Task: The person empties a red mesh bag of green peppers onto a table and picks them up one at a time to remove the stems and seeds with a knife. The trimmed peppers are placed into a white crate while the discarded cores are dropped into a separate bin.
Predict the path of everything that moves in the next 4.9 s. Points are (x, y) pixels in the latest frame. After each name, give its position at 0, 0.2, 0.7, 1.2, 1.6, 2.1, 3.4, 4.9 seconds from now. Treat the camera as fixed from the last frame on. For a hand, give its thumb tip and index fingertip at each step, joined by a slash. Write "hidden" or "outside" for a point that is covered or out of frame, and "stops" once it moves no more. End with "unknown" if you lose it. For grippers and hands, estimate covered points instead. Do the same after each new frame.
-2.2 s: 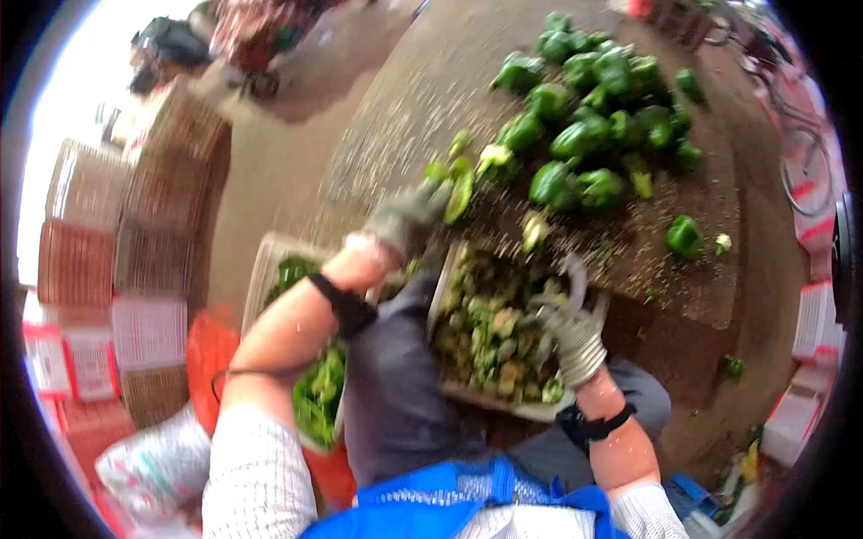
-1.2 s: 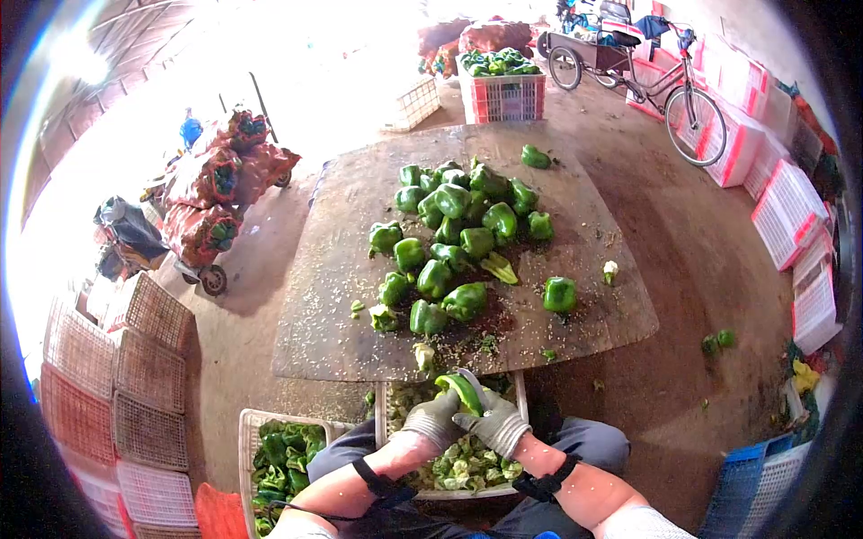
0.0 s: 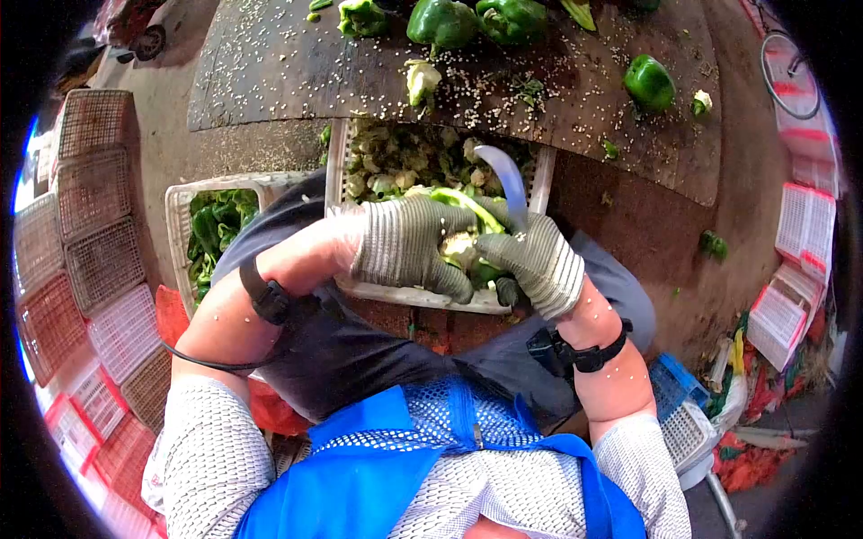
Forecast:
curved knife: (510, 186) (514, 175) (587, 143) (536, 147) (515, 172) (469, 191) (467, 188) (471, 145)
split green pepper: (469, 232) (459, 228) (497, 168) (470, 222) (409, 129) (455, 175) (141, 346) hidden
left hand: (463, 299)/(485, 244) (470, 220)/(473, 208) (439, 315)/(482, 243) (477, 306)/(516, 174) (446, 178)/(448, 108) (482, 232)/(480, 152) (130, 369)/(141, 315) (487, 23)/(456, 2)
right hand: (478, 245)/(480, 171) (482, 231)/(474, 187) (532, 183)/(515, 152) (469, 200)/(504, 130) (488, 207)/(494, 170) (471, 207)/(492, 157) (468, 234)/(467, 204) (470, 200)/(471, 173)

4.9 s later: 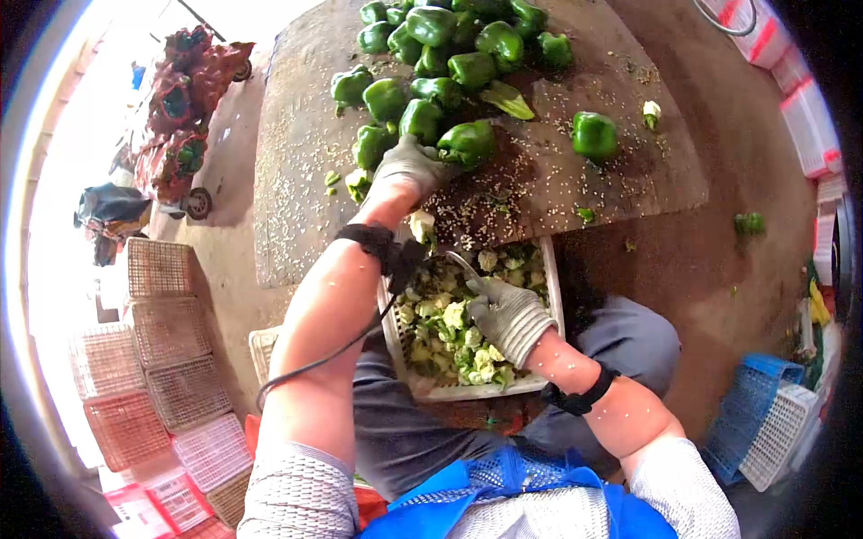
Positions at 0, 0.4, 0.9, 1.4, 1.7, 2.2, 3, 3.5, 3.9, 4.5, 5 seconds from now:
curved knife: (462, 265) (500, 295) (440, 308) (492, 280) (486, 273) (466, 292) (464, 299) (471, 298) (477, 297) (484, 296) (488, 293)
green bell pepper: (409, 164) (433, 287) (363, 243) (461, 296) (460, 288) (431, 296) (405, 333) (484, 324) (438, 321) (455, 327) (481, 316)
left hand: (446, 164)/(420, 153) (468, 347)/(415, 239) (329, 251)/(358, 219) (429, 271)/(470, 265) (437, 271)/(447, 255) (364, 245)/(418, 250) (246, 307)/(297, 284) (270, 383)/(273, 376) (346, 379)/(325, 368) (429, 356)/(436, 325) (473, 326)/(480, 316)
right hand: (472, 306)/(471, 285) (487, 331)/(477, 281) (438, 336)/(433, 317) (463, 327)/(463, 259) (458, 319)/(460, 250) (425, 332)/(442, 287) (404, 363)/(425, 295) (501, 328)/(507, 327) (444, 323)/(444, 297) (445, 363)/(451, 311) (472, 339)/(479, 315)

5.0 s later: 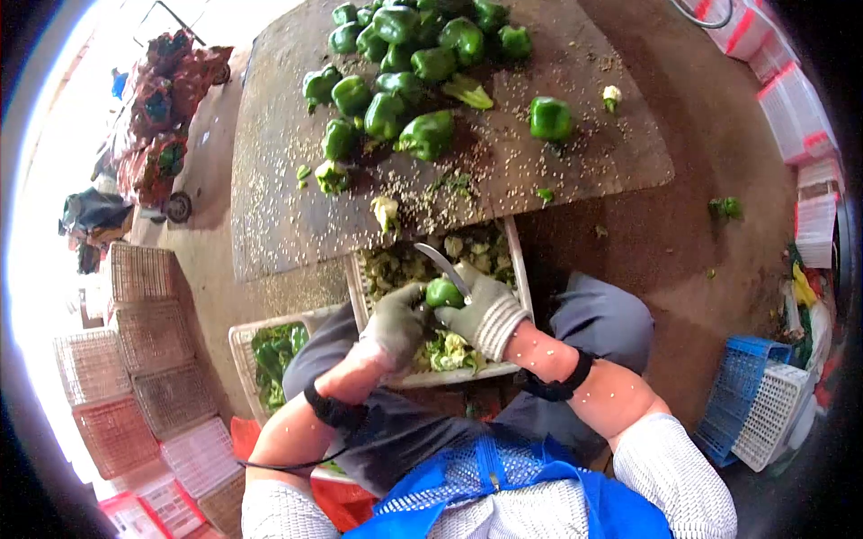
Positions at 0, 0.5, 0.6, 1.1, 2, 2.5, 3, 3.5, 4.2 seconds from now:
curved knife: (448, 269) (484, 251) (480, 253) (478, 229) (426, 340) (428, 326) (488, 257) (511, 257) (417, 313)
green bell pepper: (444, 294) (454, 294) (452, 298) (445, 278) (286, 419) hidden hidden hidden hidden
long green bell pepper: (426, 135) (426, 135) (426, 135) (426, 135) (426, 135) (426, 135) (439, 125) (395, 188) (386, 264)
left hand: (436, 304)/(443, 294) (424, 328)/(423, 311) (422, 344)/(425, 327) (421, 326)/(402, 275) (290, 413)/(264, 405) (289, 375)/(281, 365) (461, 138)/(430, 118) (400, 167)/(404, 157) (394, 309)/(357, 223)
right hand: (434, 315)/(440, 291) (447, 309)/(451, 280) (446, 309)/(448, 281) (437, 278)/(443, 253) (416, 381)/(407, 354) (405, 370)/(404, 341) (465, 291)/(461, 276) (484, 297)/(479, 275) (394, 328)/(390, 313)

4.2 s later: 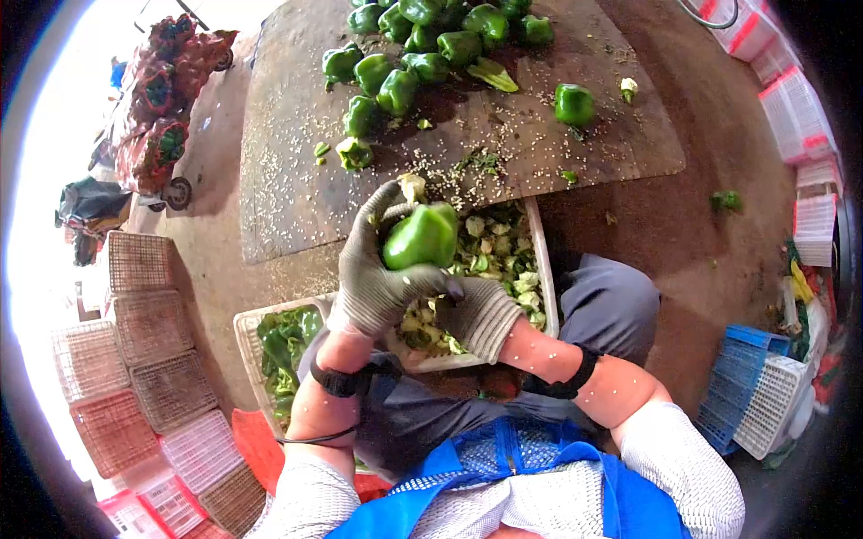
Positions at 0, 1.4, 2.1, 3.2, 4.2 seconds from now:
curved knife: (453, 288) (478, 227) hidden (500, 235) (498, 256)
long green bell pepper: (422, 237) (448, 244) (516, 250) (485, 259) (489, 309)
left hand: (449, 276)/(402, 190) (435, 209)/(435, 212) (189, 280)/(220, 263) (455, 318)/(473, 289) (472, 338)/(493, 313)
right hand: (430, 304)/(424, 288) (453, 278)/(454, 223) (509, 268)/(496, 255) (482, 271)/(473, 233) (482, 298)/(482, 271)

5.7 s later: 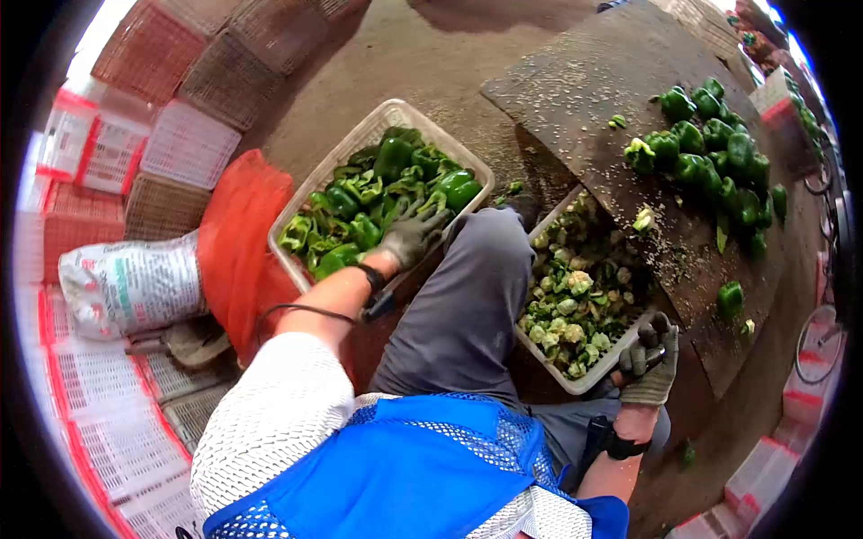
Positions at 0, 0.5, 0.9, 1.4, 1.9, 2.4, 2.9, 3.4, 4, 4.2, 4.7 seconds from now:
curved knife: (645, 364) (706, 357) (731, 346) (743, 370) (735, 359) (703, 320) (667, 284) (625, 265) (689, 293) (706, 291) (695, 281)
round green bell pepper: (729, 299) (729, 299) (729, 299) (729, 299) (731, 287) (679, 255) (669, 272) (667, 191) (658, 286) (671, 282) (666, 267)
left hand: (434, 223)/(440, 200) (418, 215)/(424, 199) (623, 382)/(616, 365) (729, 323)/(748, 312) (732, 300)/(746, 278) (701, 288)/(689, 225) (667, 300)/(709, 241) (681, 169)/(673, 168) (683, 251)/(672, 283) (698, 249)/(681, 273) (678, 232)/(675, 252)
right hand: (677, 331)/(660, 314) (694, 350)/(681, 339) (720, 343)/(707, 331) (731, 369)/(728, 361) (723, 361)/(718, 352) (685, 330)/(683, 319) (650, 284)/(657, 268) (614, 284)/(612, 277) (655, 300)/(692, 273) (674, 296)/(687, 273) (678, 276)/(679, 269)

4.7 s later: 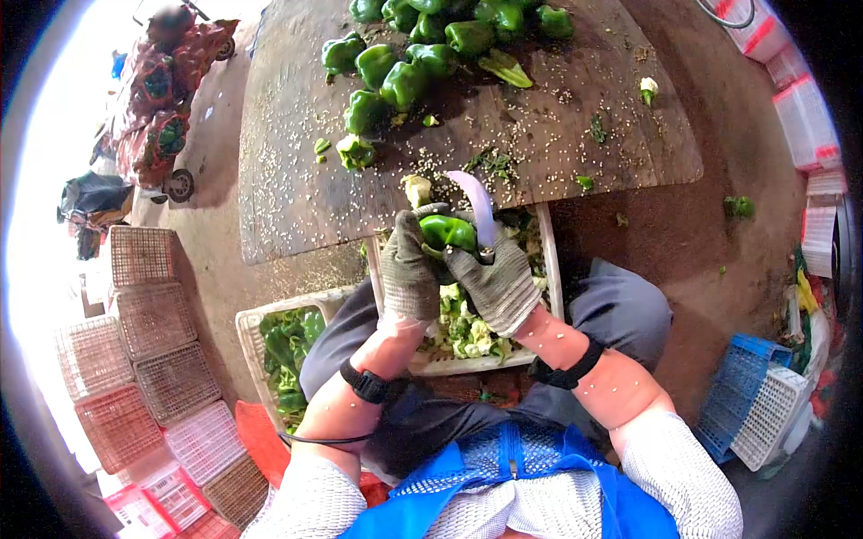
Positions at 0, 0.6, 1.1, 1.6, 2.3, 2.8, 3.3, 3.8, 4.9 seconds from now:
curved knife: (481, 212) (525, 205) hidden hidden (502, 245) (491, 262) (465, 278) (478, 270) (476, 265)
round green bell pepper: (448, 234) (482, 253) (509, 254) (472, 272) (473, 284) (485, 293) (467, 310) (472, 334) (469, 332)
left hand: (399, 216)/(441, 206) (351, 197)/(405, 194) (199, 344)/(221, 342) (331, 334)/(305, 319) (465, 331)/(443, 271) (489, 333)/(488, 300) (471, 348)/(479, 318) (465, 351)/(494, 326) (460, 338)/(483, 304)
right hand: (443, 254)/(454, 226) (476, 262)/(470, 227) (515, 245)/(495, 241) (468, 258)/(461, 270) (468, 291)/(460, 260) (467, 315)/(465, 243) (445, 331)/(438, 264) (461, 326)/(456, 301) (456, 331)/(446, 291)

